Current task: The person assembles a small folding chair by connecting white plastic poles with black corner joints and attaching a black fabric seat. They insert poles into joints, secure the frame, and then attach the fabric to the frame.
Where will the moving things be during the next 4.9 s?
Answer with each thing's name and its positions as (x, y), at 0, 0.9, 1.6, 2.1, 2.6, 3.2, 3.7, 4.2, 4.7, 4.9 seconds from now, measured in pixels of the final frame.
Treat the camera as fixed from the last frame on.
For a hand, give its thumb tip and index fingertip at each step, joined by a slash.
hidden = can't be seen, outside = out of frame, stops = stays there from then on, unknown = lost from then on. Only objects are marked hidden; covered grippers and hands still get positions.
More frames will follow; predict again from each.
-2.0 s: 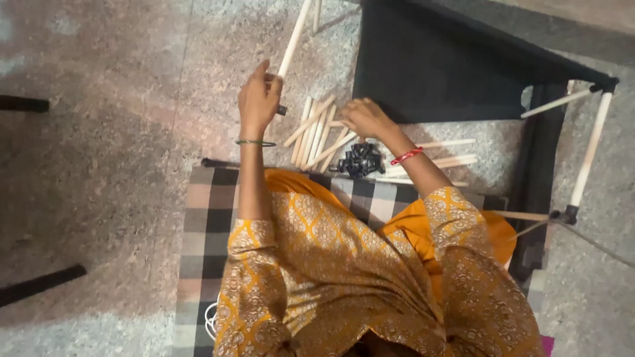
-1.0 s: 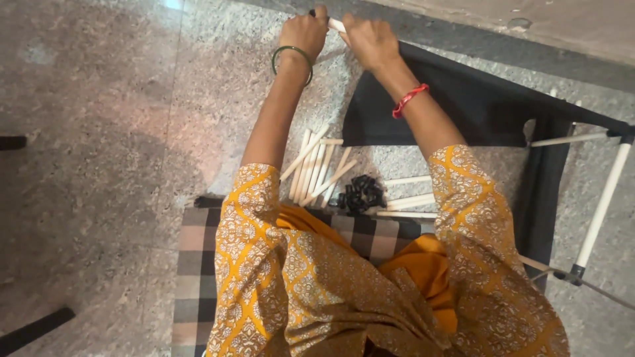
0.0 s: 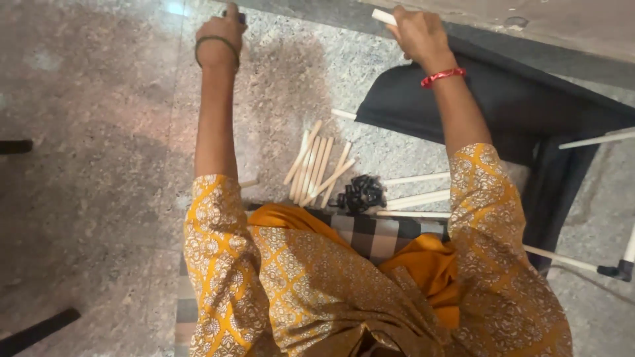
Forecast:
black fabric panel on poles: (496, 104) (477, 92) (480, 84) (489, 84) (451, 88) (457, 111) (435, 108) (425, 108) (417, 106) (415, 91)
white plastic frame pole: hidden (299, 118) (465, 236) stops
black corner joint with short pole: (246, 183) (266, 212) (338, 221) stops
black corner joint with short pole: (236, 18) (297, 53) (285, 81) stops
white pole frame with black joints: (627, 243) (629, 173) (627, 159) outside (616, 152) (569, 198) (566, 202) (575, 203) (563, 201) (569, 203)
left hand: (243, 21)/(231, 14) (316, 49)/(310, 29) (562, 91)/(591, 36) outside outside (611, 107)/(605, 87) (600, 110)/(595, 91) (575, 110)/(562, 89) (575, 100)/(558, 87) (563, 100)/(549, 84)
right hand: (384, 27)/(395, 19) (446, 181)/(454, 168) outside/(626, 126) outside/(626, 162) (614, 145)/(597, 147) (626, 124)/(598, 135) (619, 126)/(589, 139) (629, 131)/(601, 145) (623, 127)/(591, 138) (611, 129)/(588, 146)

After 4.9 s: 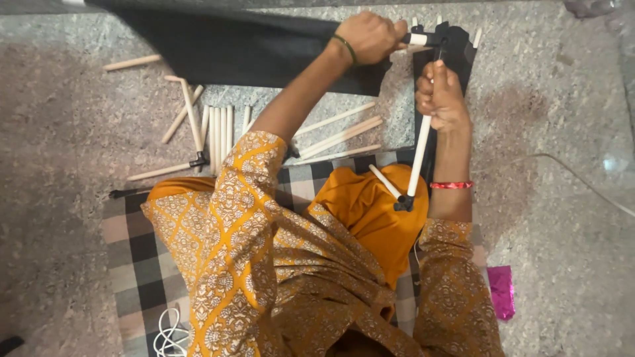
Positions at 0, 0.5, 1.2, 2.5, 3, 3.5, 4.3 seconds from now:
black fabric panel on poles: (258, 48) (260, 56) (251, 54) (242, 30) hidden hidden (397, 98)
white pole frame with black joints: (426, 127) (426, 122) (421, 123) (437, 112) (384, 97) (361, 137) (361, 137)
left hand: (404, 44)/(390, 32) (409, 41)/(394, 29) (406, 40)/(393, 25) (417, 16)/(403, 11) unknown
right hand: (439, 60)/(429, 78) (441, 51)/(427, 68) (441, 53)/(427, 69) (503, 27)/(489, 28) (383, 48)/(400, 26) (417, 73)/(404, 67) (455, 168)/(455, 158)

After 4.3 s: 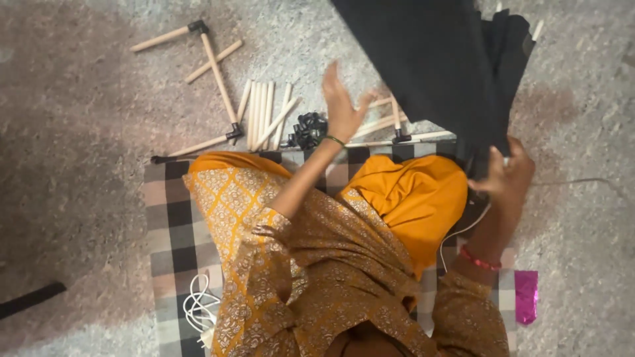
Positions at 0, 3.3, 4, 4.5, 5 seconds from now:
black fabric panel on poles: (432, 64) (483, 111) (485, 106) (467, 113) (467, 113)
white plastic frame pole: (218, 79) (218, 79) (218, 79) (198, 87) (191, 68)
black corner joint with short pole: (215, 141) (215, 141) (215, 141) (196, 157) (189, 145)
black corner joint with short pole: (179, 33) (179, 33) (179, 33) (158, 47) (141, 42)
white pole frame with black joints: (396, 111) (396, 111) (396, 111) (374, 93) (446, 83)
right hand: (491, 148)/(493, 137) (462, 143)/(481, 138) (466, 161)/(482, 151) (375, 140)/(382, 122) (440, 130)/(450, 116)

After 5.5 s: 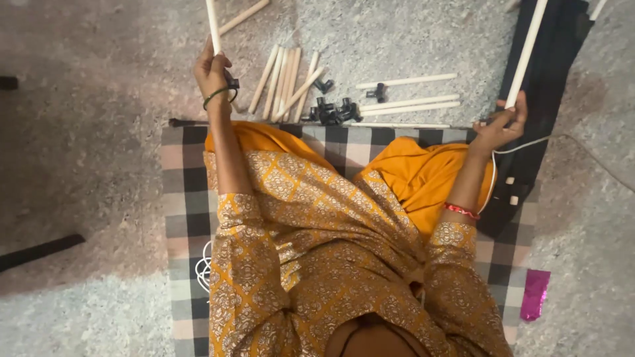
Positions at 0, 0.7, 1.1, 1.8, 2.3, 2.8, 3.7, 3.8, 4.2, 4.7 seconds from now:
white plastic frame pole: (212, 20) (222, 48) (258, 8) outside outside outside outside outside outside outside
black corner joint with short pole: (230, 85) (194, 126) (265, 58) (242, 14) (235, 41) (279, 51) (382, 46) (381, 48) (379, 45) (389, 54)
black corner joint with short pole: outside (263, 22) hidden hidden hidden hidden hidden hidden hidden hidden
white pole frame with black joints: (528, 50) (527, 57) (516, 52) (517, 46) (532, 51) (526, 50) (504, 35) (502, 29) (454, 11) (417, 1)
left hand: (223, 57)/(212, 33) (195, 90)/(202, 72) (254, 12)/(260, 12) outside (225, 8)/outside (268, 5)/(277, 7) (380, 12)/outside (381, 14)/(386, 1) (380, 11)/outside (414, 20)/outside
right hand: (511, 108)/(521, 94) (515, 112)/(523, 97) (505, 105)/(514, 90) (516, 105)/(522, 94) (522, 104)/(526, 91) (505, 97)/(518, 82) (492, 85)/(486, 67) (490, 77)/(485, 59) (454, 48)/(444, 28) (407, 43)/(412, 29)

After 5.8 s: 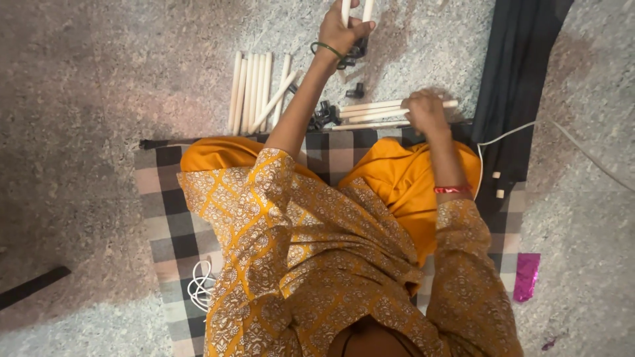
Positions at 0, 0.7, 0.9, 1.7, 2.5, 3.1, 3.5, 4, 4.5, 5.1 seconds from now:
white plastic frame pole: (345, 10) (349, 15) (353, 15) (355, 13) (364, 14) (344, 33) (366, 61) (324, 42) (347, 72) (364, 87)
black corner joint with short pole: (347, 61) (348, 62) (352, 62) (356, 67) (358, 77) (353, 102) (360, 138) (363, 140) (384, 130) (379, 124)
black corner joint with short pole: hidden hidden hidden hidden hidden hidden hidden hidden (372, 12) (402, 25)
white pole frame with black joints: (368, 10) (370, 15) (373, 15) (378, 13) (422, 24) (392, 45) (400, 50) stops
left hand: (371, 26)/(357, 4) (376, 27)/(364, 21) (380, 28)/(367, 19) (382, 32)/(363, 11) (368, 31)/(371, 26) (350, 63)/(361, 74) (367, 107)/(379, 104) (339, 68)/(348, 73) (351, 133)/(346, 122) (360, 141)/(357, 127)
right hand: (410, 115)/(406, 107) (381, 112)/(380, 102) (363, 99)/(365, 81) (357, 101)/(357, 93) (412, 75)/(411, 60) (389, 105)/(393, 89) (361, 153)/(354, 122) (354, 141)/(362, 138) (423, 125)/(394, 118) (397, 135)/(373, 108)

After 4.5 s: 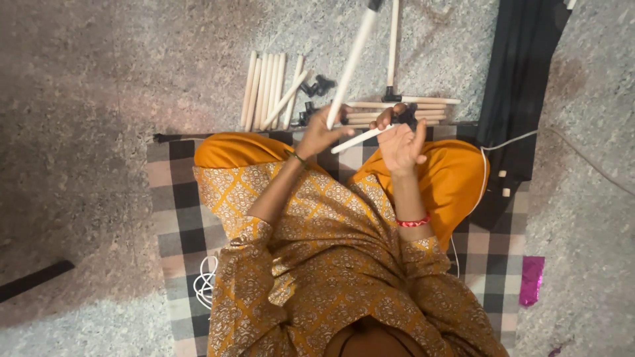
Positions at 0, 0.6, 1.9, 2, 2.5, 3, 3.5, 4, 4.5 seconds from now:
white plastic frame pole: (350, 67) (368, 82) (360, 100) (369, 112) (338, 117) (333, 118) (321, 98) (324, 99) (289, 75)
black corner joint with short pole: (387, 126) (382, 121) (436, 105) (457, 85) (417, 93) (417, 120) (420, 106) (422, 110) (468, 135)
black corner joint with short pole: (375, 5) (407, 18) (423, 27) (442, 50) (394, 89) (397, 101) (394, 101) (398, 101) (453, 109)
left hand: (354, 129)/(349, 118) (363, 137)/(361, 123) (341, 123)/(340, 141) (345, 131)/(341, 148) (385, 100)/(387, 77) (391, 107)/(392, 82) (378, 109)/(371, 86) (379, 105)/(364, 97) (349, 63)/(340, 60)
right hand: (427, 121)/(398, 113) (400, 131)/(376, 104) (431, 93)/(439, 80) (445, 76)/(461, 57) (408, 89)/(407, 80) (395, 107)/(406, 97) (391, 105)/(391, 89) (381, 111)/(394, 93) (423, 115)/(439, 106)

